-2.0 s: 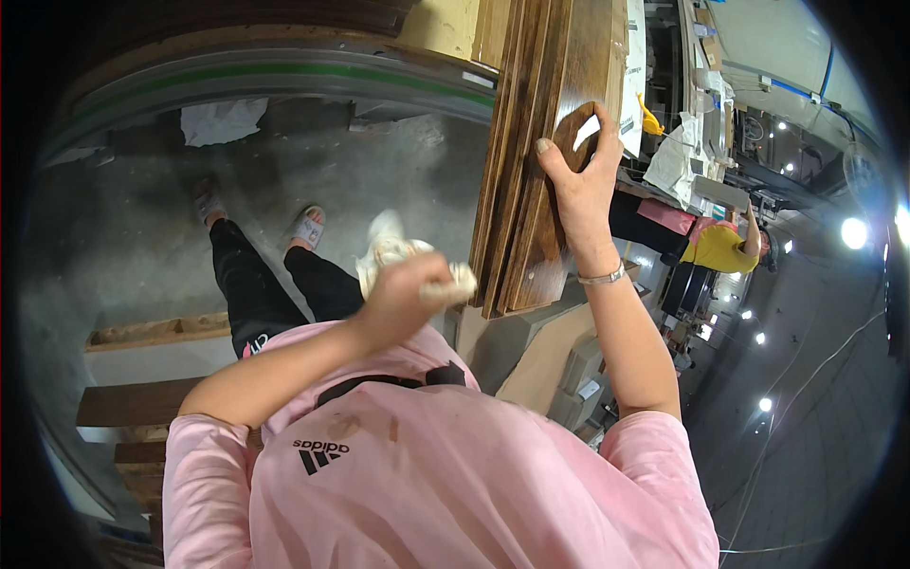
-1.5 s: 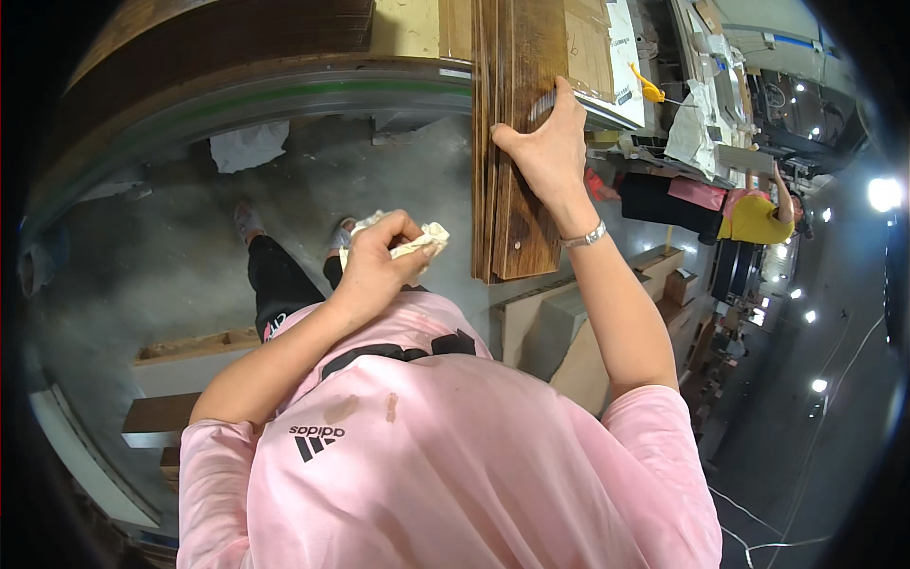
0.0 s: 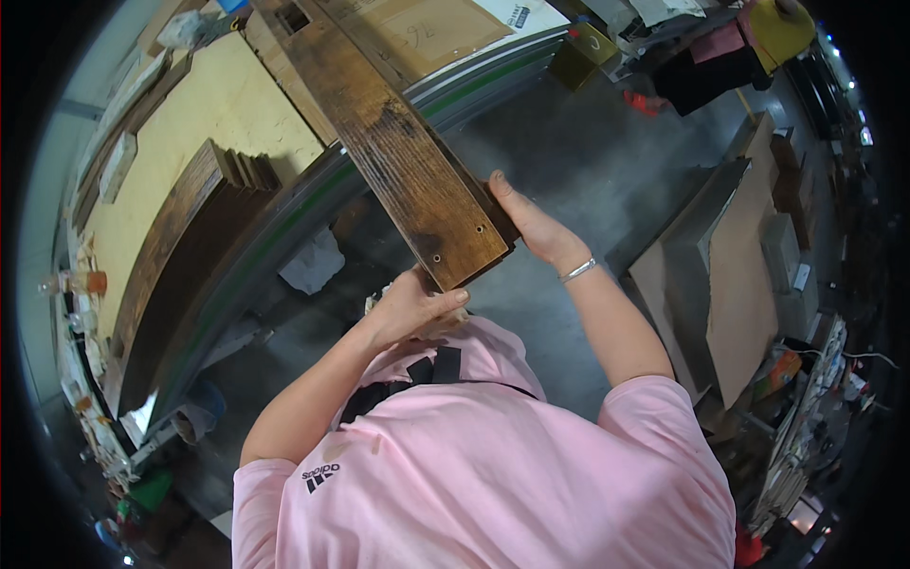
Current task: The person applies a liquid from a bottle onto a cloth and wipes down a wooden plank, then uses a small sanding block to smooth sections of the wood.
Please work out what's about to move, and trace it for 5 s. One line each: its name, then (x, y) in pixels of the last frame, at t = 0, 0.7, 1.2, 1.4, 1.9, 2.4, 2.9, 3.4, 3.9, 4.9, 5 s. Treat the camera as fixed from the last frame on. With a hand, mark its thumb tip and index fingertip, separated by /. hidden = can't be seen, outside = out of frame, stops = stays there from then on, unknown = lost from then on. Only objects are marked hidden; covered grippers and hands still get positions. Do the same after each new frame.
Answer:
stained white cloth: (427, 324) (397, 315) (369, 316) (343, 319) (248, 397) (183, 455) (134, 431) (157, 430) (140, 431) stops
stack of dark wooden planks: (381, 135) (243, 63) stops
left hand: (466, 296)/(455, 272) (416, 297)/(407, 278) (368, 303)/(377, 300) (335, 308)/(345, 302) (227, 390)/(231, 384) (168, 463)/(166, 457) (123, 440)/(123, 433) (132, 419)/(132, 417) (124, 413)/(123, 406) (146, 425)/(123, 407) (146, 425)/(124, 405)
right hand: (494, 171)/(461, 188) (520, 195)/(485, 208) (510, 200)/(499, 184) (491, 143)/(482, 135) (189, 293)/(188, 293) (140, 335)/(140, 335) (124, 358)/(120, 352) (118, 386)/(114, 379) (123, 425)/(121, 419) (115, 406)/(113, 410) (106, 391)/(104, 394)

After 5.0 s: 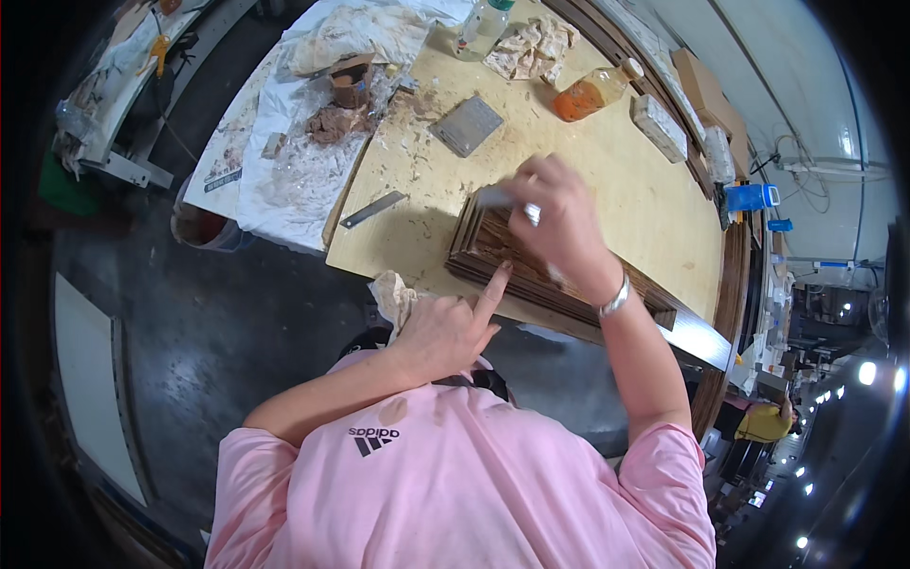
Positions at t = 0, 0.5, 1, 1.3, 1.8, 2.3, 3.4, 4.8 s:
stained white cloth: (394, 300) (388, 294) (390, 287) (391, 288) (395, 287) (397, 283) (460, 225) (434, 298)
glossy wooden plank with slot: (626, 287) (626, 287) (626, 287) (626, 287) (626, 287) (626, 287) (626, 287) (684, 328)
small gray sanding block: (498, 196) (535, 177) (508, 189) (513, 190) (563, 201) (625, 242) (645, 267) (725, 346)
left hand: (490, 333)/(502, 264) (481, 321)/(502, 262) (475, 316)/(499, 262) (472, 314)/(498, 261) (469, 313)/(493, 260) (468, 309)/(495, 260) (543, 285)/(576, 230) (469, 212)/(465, 178)
right hand: (526, 208)/(506, 192) (545, 189)/(536, 174) (510, 198)/(522, 196) (512, 198)/(523, 197) (560, 207)/(568, 218) (621, 244)/(626, 255) (638, 265)/(641, 273) (722, 347)/(721, 349)

